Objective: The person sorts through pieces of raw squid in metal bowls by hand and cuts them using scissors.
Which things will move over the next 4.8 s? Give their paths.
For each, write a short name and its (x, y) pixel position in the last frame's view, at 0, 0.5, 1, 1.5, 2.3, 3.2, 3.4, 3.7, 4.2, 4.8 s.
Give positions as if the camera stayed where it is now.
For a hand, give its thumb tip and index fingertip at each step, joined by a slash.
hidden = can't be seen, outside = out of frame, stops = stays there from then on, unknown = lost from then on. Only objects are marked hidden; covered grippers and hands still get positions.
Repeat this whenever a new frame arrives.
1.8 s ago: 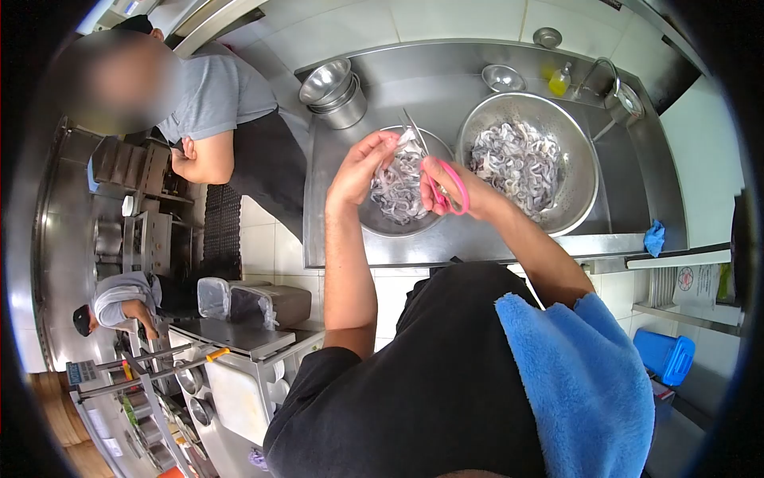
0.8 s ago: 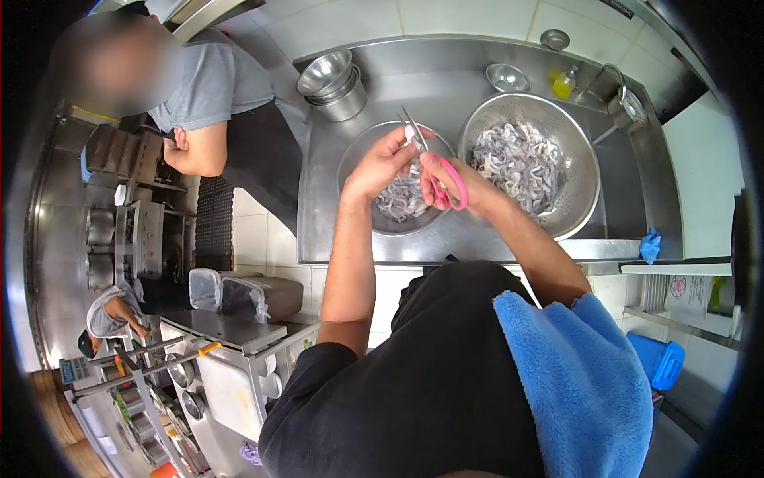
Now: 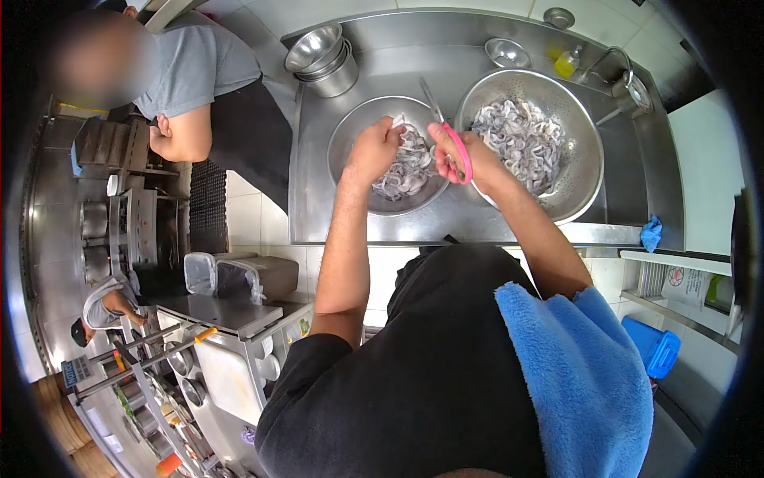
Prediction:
pink-handled scissors: (445, 125) (419, 112) (427, 100) (434, 93) (450, 85) (453, 131) (433, 163) (431, 167) (428, 160) (429, 153)
raw squid piece: (399, 123) (404, 140) (404, 144) (410, 133) hidden hidden hidden hidden hidden hidden
raw squid piece: hidden hidden hidden hidden (415, 124) (383, 126) (385, 118) (395, 117) (385, 116) (404, 136)
left hand: (398, 128)/(398, 131) (396, 138)/(397, 133) (407, 159)/(405, 155) (393, 145)/(389, 132) (427, 142)/(425, 135) (395, 128)/(393, 126) (386, 119)/(389, 118) (392, 115)/(401, 114) (390, 117)/(389, 108) (397, 128)/(402, 117)
right hand: (430, 126)/(442, 163) (398, 128)/(401, 132) (406, 122)/(405, 122) (413, 119)/(413, 121) (425, 104)/(424, 107) (433, 137)/(432, 156) (427, 164)/(430, 199) (428, 163)/(424, 203) (424, 158)/(418, 197) (421, 157)/(426, 192)

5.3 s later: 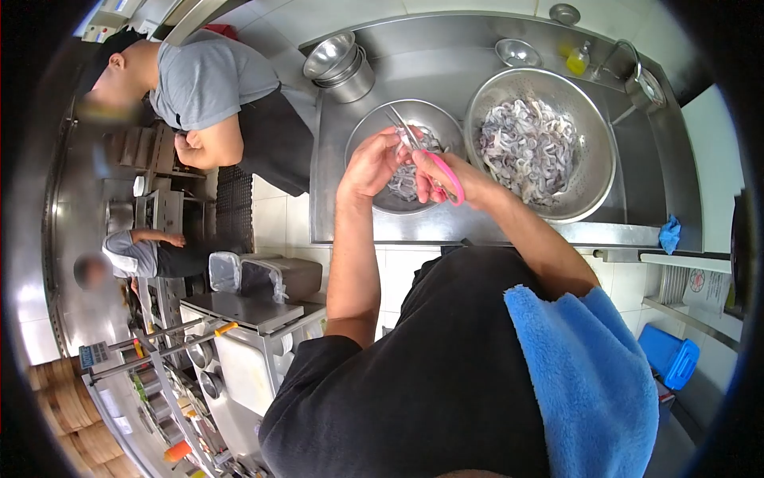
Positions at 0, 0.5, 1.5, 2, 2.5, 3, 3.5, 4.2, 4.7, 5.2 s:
pink-handled scissors: (424, 153) (413, 150) (422, 148) (402, 170) (405, 163) (398, 168) (385, 168) (385, 176) (383, 172) (386, 167)
raw squid piece: hidden hidden hidden (363, 142) (371, 141) (358, 137) (352, 144) (349, 152) (356, 154) (356, 153)
left hand: (398, 135)/(419, 133) (389, 136)/(406, 136) (395, 152)/(395, 148) (365, 145)/(366, 138) (374, 148)/(368, 138) (360, 141)/(357, 137) (356, 146)/(354, 139) (351, 156)/(347, 136) (355, 161)/(363, 139) (360, 154)/(372, 144)
right hand: (418, 149)/(426, 191) (404, 149)/(421, 185) (416, 135)/(422, 161) (400, 163)/(415, 203) (398, 160)/(412, 193) (395, 164)/(410, 200) (383, 162)/(400, 199) (379, 177)/(402, 207) (378, 166)/(397, 200) (382, 164)/(401, 200)

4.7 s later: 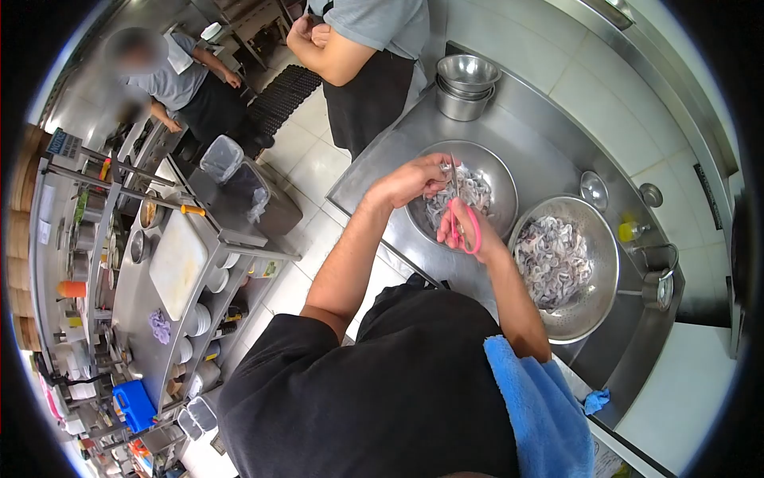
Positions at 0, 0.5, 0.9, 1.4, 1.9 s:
raw squid piece: (446, 171) (452, 172) (456, 175) (458, 180) (460, 183)
left hand: (444, 177)/(460, 164) (455, 176)/(467, 177) (459, 181)/(459, 191) (463, 185)/(463, 196) (465, 191)/(471, 200)

